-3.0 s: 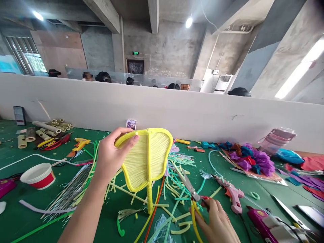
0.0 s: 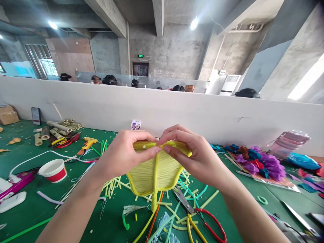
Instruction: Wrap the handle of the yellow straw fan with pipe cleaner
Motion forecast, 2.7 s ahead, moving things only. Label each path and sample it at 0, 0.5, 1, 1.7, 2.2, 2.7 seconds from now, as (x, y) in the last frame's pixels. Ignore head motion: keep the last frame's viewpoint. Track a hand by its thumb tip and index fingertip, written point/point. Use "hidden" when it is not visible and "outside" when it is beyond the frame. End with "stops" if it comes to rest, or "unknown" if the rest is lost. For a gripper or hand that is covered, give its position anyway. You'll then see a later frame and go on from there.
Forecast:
yellow straw fan: (155, 169) (156, 169) (157, 171) (159, 172) (161, 157) (151, 167)
left hand: (161, 148)/(161, 147) (163, 149)/(161, 147) (164, 149)/(163, 148) (165, 154)/(168, 151) (153, 164)/(158, 161) (146, 173)/(151, 169)
right hand: (167, 147)/(157, 146) (168, 147)/(165, 145) (171, 146)/(167, 149) (175, 156)/(165, 156) (166, 157)/(160, 151) (155, 174)/(153, 170)

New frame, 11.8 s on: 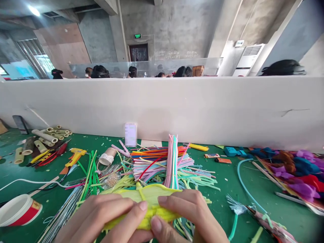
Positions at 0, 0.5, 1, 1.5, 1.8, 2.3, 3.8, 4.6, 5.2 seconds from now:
yellow straw fan: hidden hidden (150, 199) (152, 195) (148, 192) (154, 190) outside outside (148, 239)

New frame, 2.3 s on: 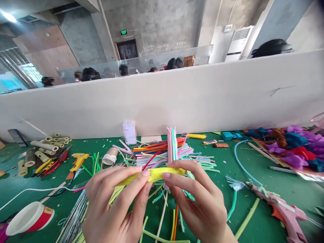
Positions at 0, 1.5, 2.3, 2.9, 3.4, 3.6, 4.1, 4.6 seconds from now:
yellow straw fan: (154, 175) (154, 219) (152, 220) (155, 218) (157, 215) (160, 201) (176, 162) (175, 158)
left hand: (140, 178)/(149, 174) (146, 188)/(155, 185) (146, 185)/(153, 184) (146, 189)/(158, 185) (145, 181)/(148, 163) (136, 165)/(139, 156) (152, 173)/(155, 175) (159, 171)/(157, 168)
right hand: (175, 180)/(163, 177) (157, 187)/(148, 185) (157, 187)/(150, 188) (157, 179)/(151, 181) (157, 175)/(159, 180) (167, 164)/(169, 169) (196, 144)/(194, 147) (197, 142)/(195, 145)

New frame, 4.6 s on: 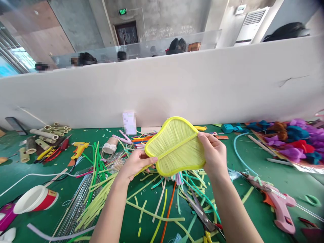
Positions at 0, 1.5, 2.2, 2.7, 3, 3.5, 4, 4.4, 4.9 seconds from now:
yellow straw fan: (176, 147) (176, 133) (174, 132) (173, 133) (175, 143) (181, 152) (178, 151) (181, 150) (180, 149)
left hand: (160, 159)/(157, 157) (167, 158)/(166, 160) (163, 151)/(163, 159) (164, 152)/(162, 154) (163, 158)/(160, 157) (165, 166)/(163, 160) (162, 165)/(164, 154) (142, 145)/(144, 141) (134, 141)/(132, 136)
right hand: (199, 132)/(196, 136) (189, 134)/(184, 131) (184, 136)/(178, 132) (181, 136)/(175, 134) (200, 131)/(196, 128) (199, 134)/(197, 137) stops

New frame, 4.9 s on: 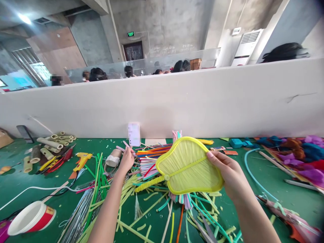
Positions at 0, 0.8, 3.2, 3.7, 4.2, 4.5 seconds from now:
yellow straw fan: (188, 167) (187, 167) (183, 184) stops
right hand: (206, 152)/(204, 155) (204, 152)/(201, 155) (193, 157)/(192, 163) stops

